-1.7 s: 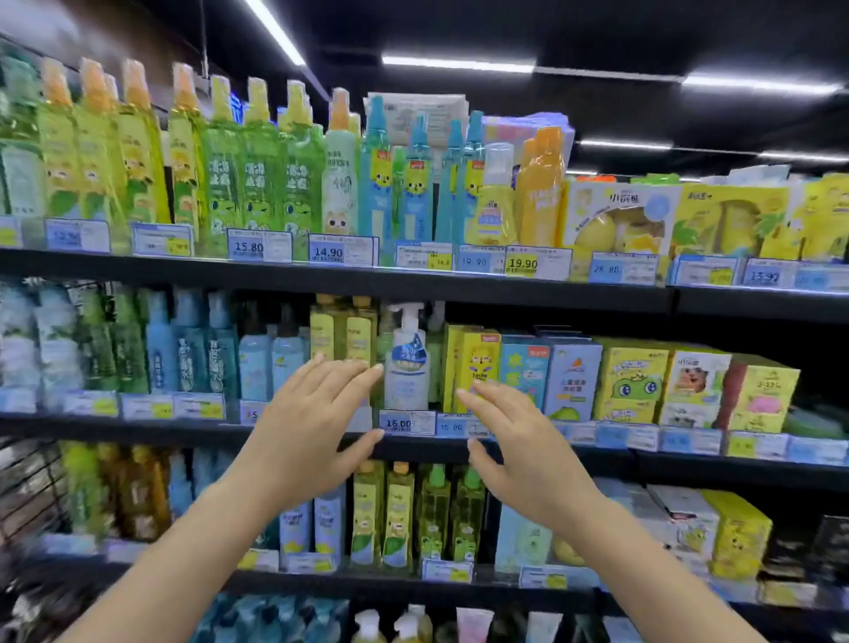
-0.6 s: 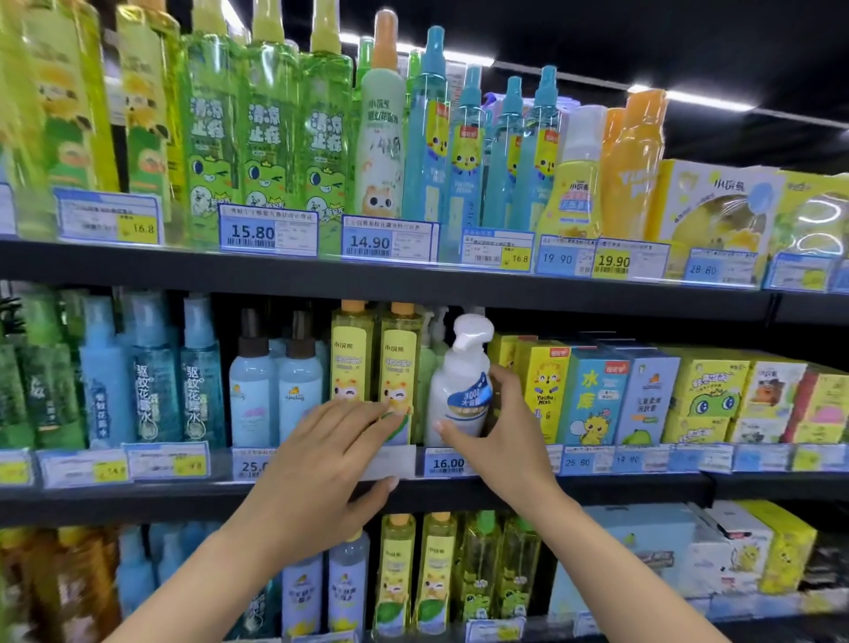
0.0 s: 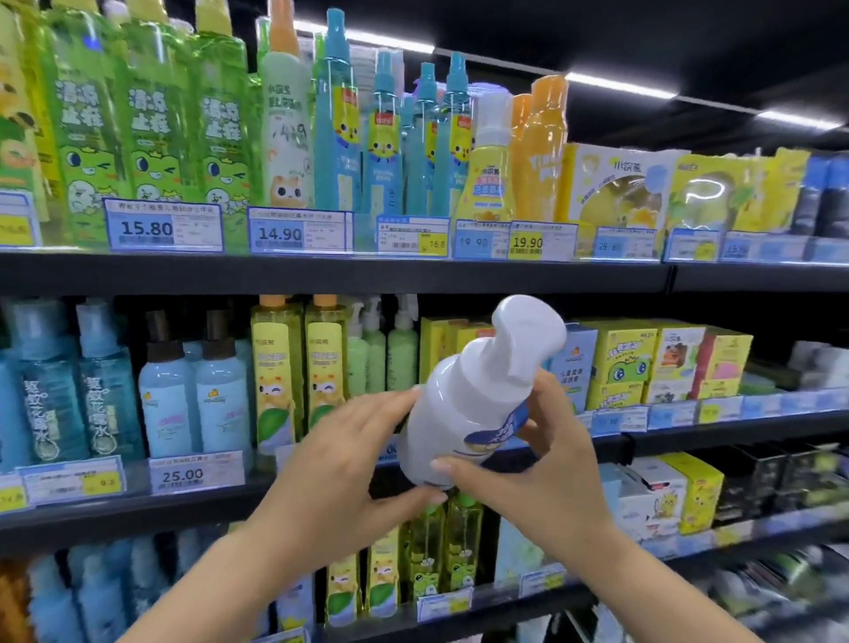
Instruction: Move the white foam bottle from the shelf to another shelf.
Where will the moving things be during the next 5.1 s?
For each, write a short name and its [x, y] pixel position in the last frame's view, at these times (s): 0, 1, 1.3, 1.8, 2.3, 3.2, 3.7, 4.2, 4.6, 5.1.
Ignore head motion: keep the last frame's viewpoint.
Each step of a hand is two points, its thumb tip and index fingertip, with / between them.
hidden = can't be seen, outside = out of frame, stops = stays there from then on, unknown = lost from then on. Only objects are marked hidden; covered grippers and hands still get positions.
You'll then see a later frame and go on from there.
white foam pump bottle: [475, 398] outside outside outside outside outside outside outside outside outside
left hand: [445, 490]/[430, 393] outside outside outside outside outside outside outside outside outside
right hand: [435, 460]/[480, 362] outside outside outside outside outside outside outside outside outside

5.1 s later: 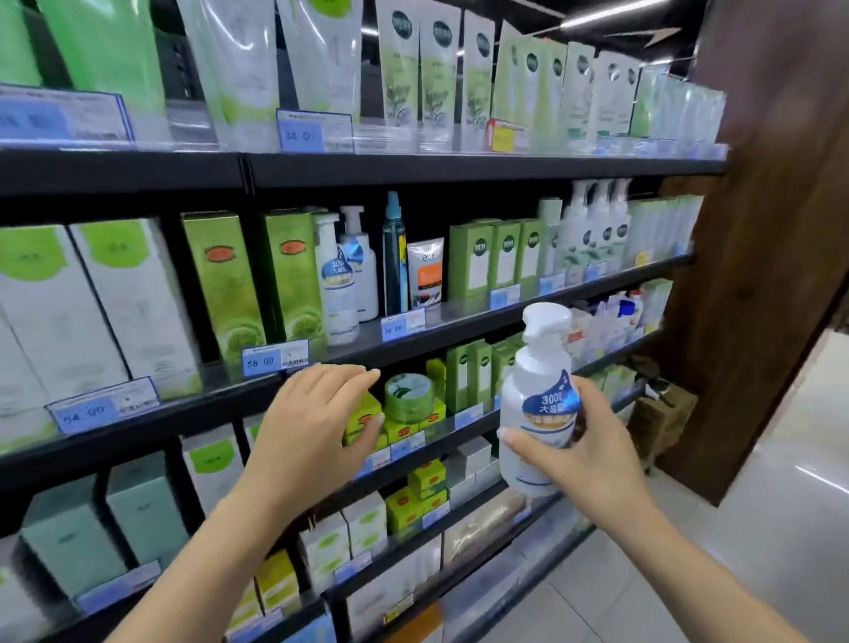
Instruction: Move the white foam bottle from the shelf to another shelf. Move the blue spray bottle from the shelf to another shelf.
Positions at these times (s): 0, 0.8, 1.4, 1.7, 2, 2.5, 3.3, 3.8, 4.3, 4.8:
white foam pump bottle: [539, 406] [502, 293] [515, 282] [518, 279] [513, 282] [464, 270] [390, 258] [378, 278] stops
blue spray bottle with yellow label: [394, 261] [394, 261] [389, 258] [393, 261] [395, 264] [343, 294] [318, 333] [313, 340] [342, 326] [424, 311]
left hand: [376, 415]/[371, 377] [414, 288]/[392, 254] [405, 284]/[383, 258] [408, 287]/[396, 264] [410, 282]/[397, 261] [374, 321]/[353, 295] [345, 366]/[314, 328] [333, 379]/[315, 340] [366, 361]/[347, 323] [442, 346]/[419, 316]
right hand: [503, 440]/[534, 389] [494, 311]/[492, 285] [514, 302]/[506, 272] [519, 299]/[508, 270] [510, 304]/[504, 271] [462, 292]/[453, 261] [369, 279]/[387, 248] [362, 295]/[377, 265] [408, 292]/[407, 263] [427, 333]/[419, 309]

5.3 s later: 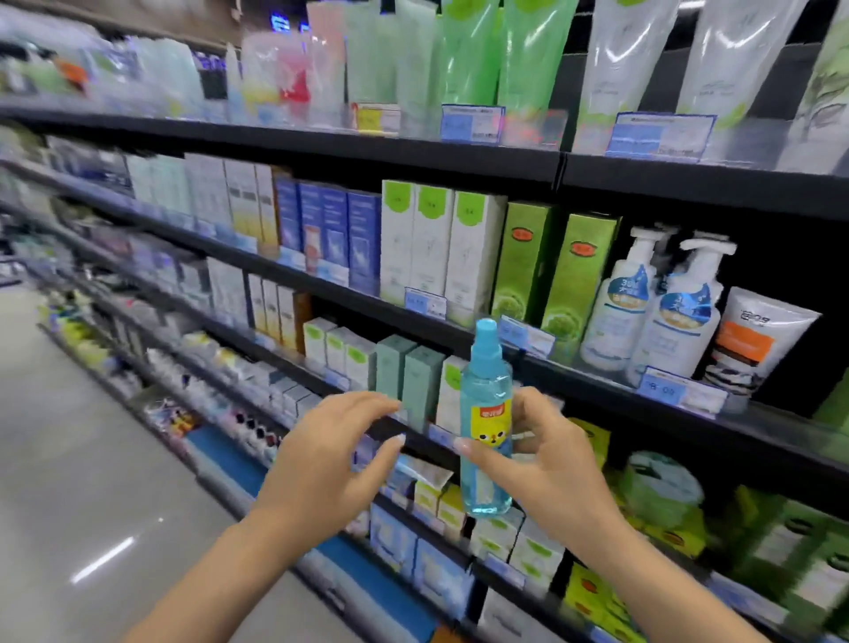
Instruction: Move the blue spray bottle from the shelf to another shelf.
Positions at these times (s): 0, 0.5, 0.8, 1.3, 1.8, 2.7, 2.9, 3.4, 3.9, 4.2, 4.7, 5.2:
blue spray bottle with yellow label: [486, 422] outside outside outside outside outside outside outside outside outside outside outside
left hand: [402, 436]/[400, 405] outside outside outside outside outside outside outside outside outside outside outside
right hand: [459, 444]/[477, 415] outside outside outside outside outside outside outside outside outside outside outside

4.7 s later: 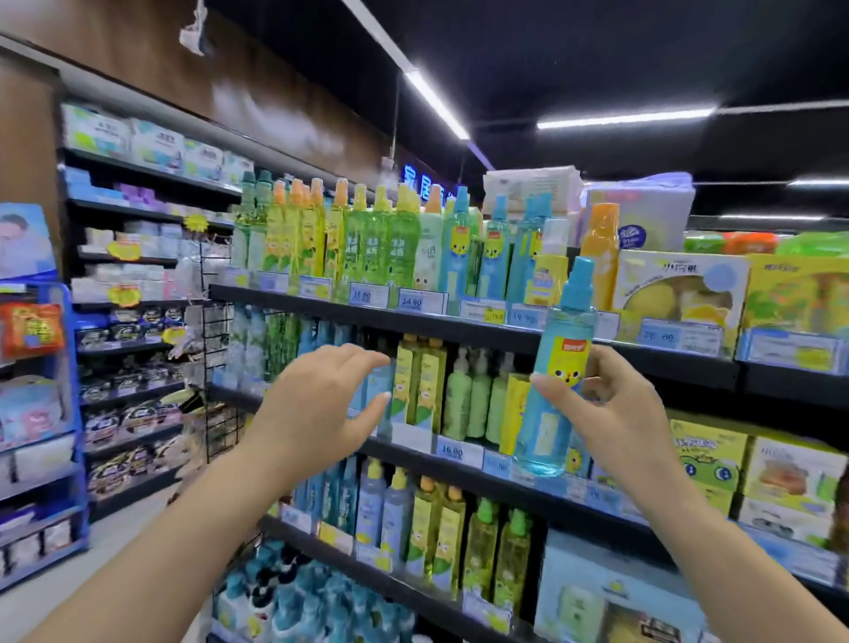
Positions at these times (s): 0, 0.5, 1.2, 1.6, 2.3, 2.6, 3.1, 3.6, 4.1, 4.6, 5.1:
blue spray bottle with yellow label: [557, 371] [523, 284] [489, 220] [496, 242] [493, 252] stops
left hand: [388, 394]/[382, 365] [426, 326]/[424, 304] [423, 315]/[433, 294] [427, 318]/[434, 295] [418, 328]/[432, 294] [504, 391]/[530, 351] outside unknown
right hand: [538, 378]/[549, 363] [504, 288]/[520, 283] [470, 214]/[488, 216] [471, 249]/[508, 240] [472, 280]/[490, 264] [552, 367]/[590, 349] unknown

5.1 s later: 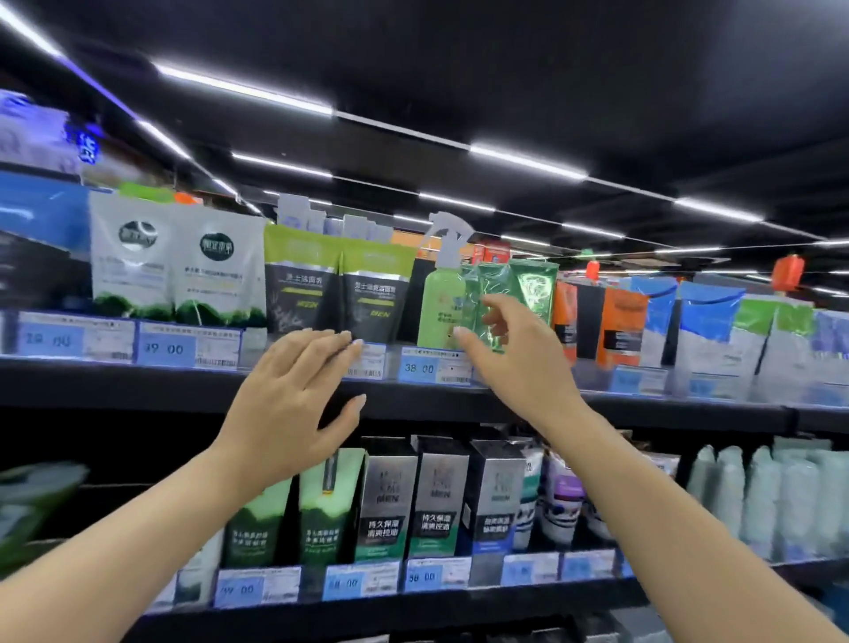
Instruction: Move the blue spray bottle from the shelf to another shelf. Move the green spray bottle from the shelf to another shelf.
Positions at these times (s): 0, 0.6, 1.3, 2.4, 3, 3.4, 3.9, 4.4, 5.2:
green trigger spray bottle: [443, 294] [446, 287] [449, 373] hidden hidden hidden outside outside outside
left hand: [356, 391]/[348, 342] [359, 396]/[351, 343] [217, 480]/[212, 414] unknown
right hand: [455, 328]/[477, 293] [434, 310]/[466, 270] [421, 414]/[462, 350] unknown

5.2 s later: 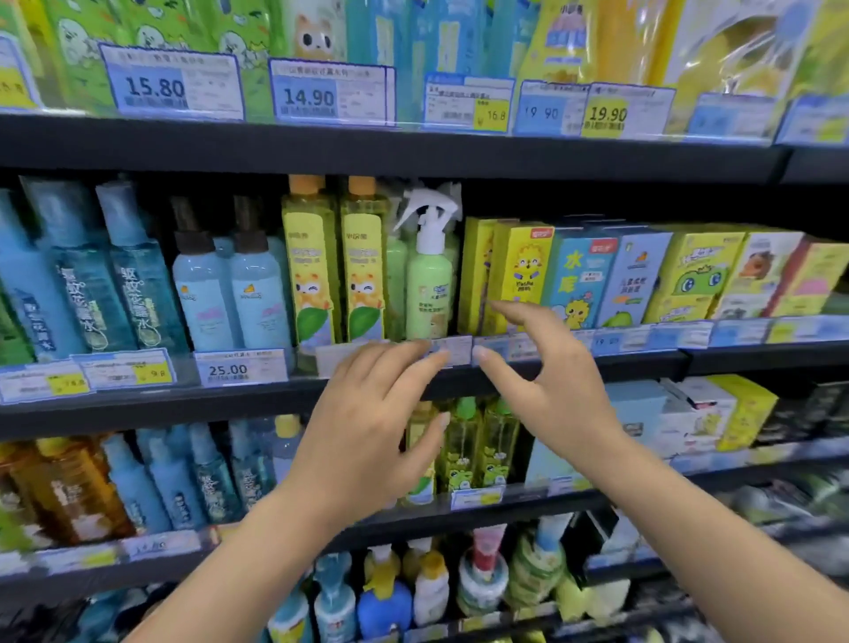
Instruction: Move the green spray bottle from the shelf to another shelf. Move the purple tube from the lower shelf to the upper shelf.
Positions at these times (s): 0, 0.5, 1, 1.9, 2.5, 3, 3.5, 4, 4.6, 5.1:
left hand: [442, 409]/[437, 355] [839, 503]/[820, 430] outside outside outside outside outside outside outside outside
right hand: [473, 346]/[485, 297] outside outside outside outside outside outside outside outside outside

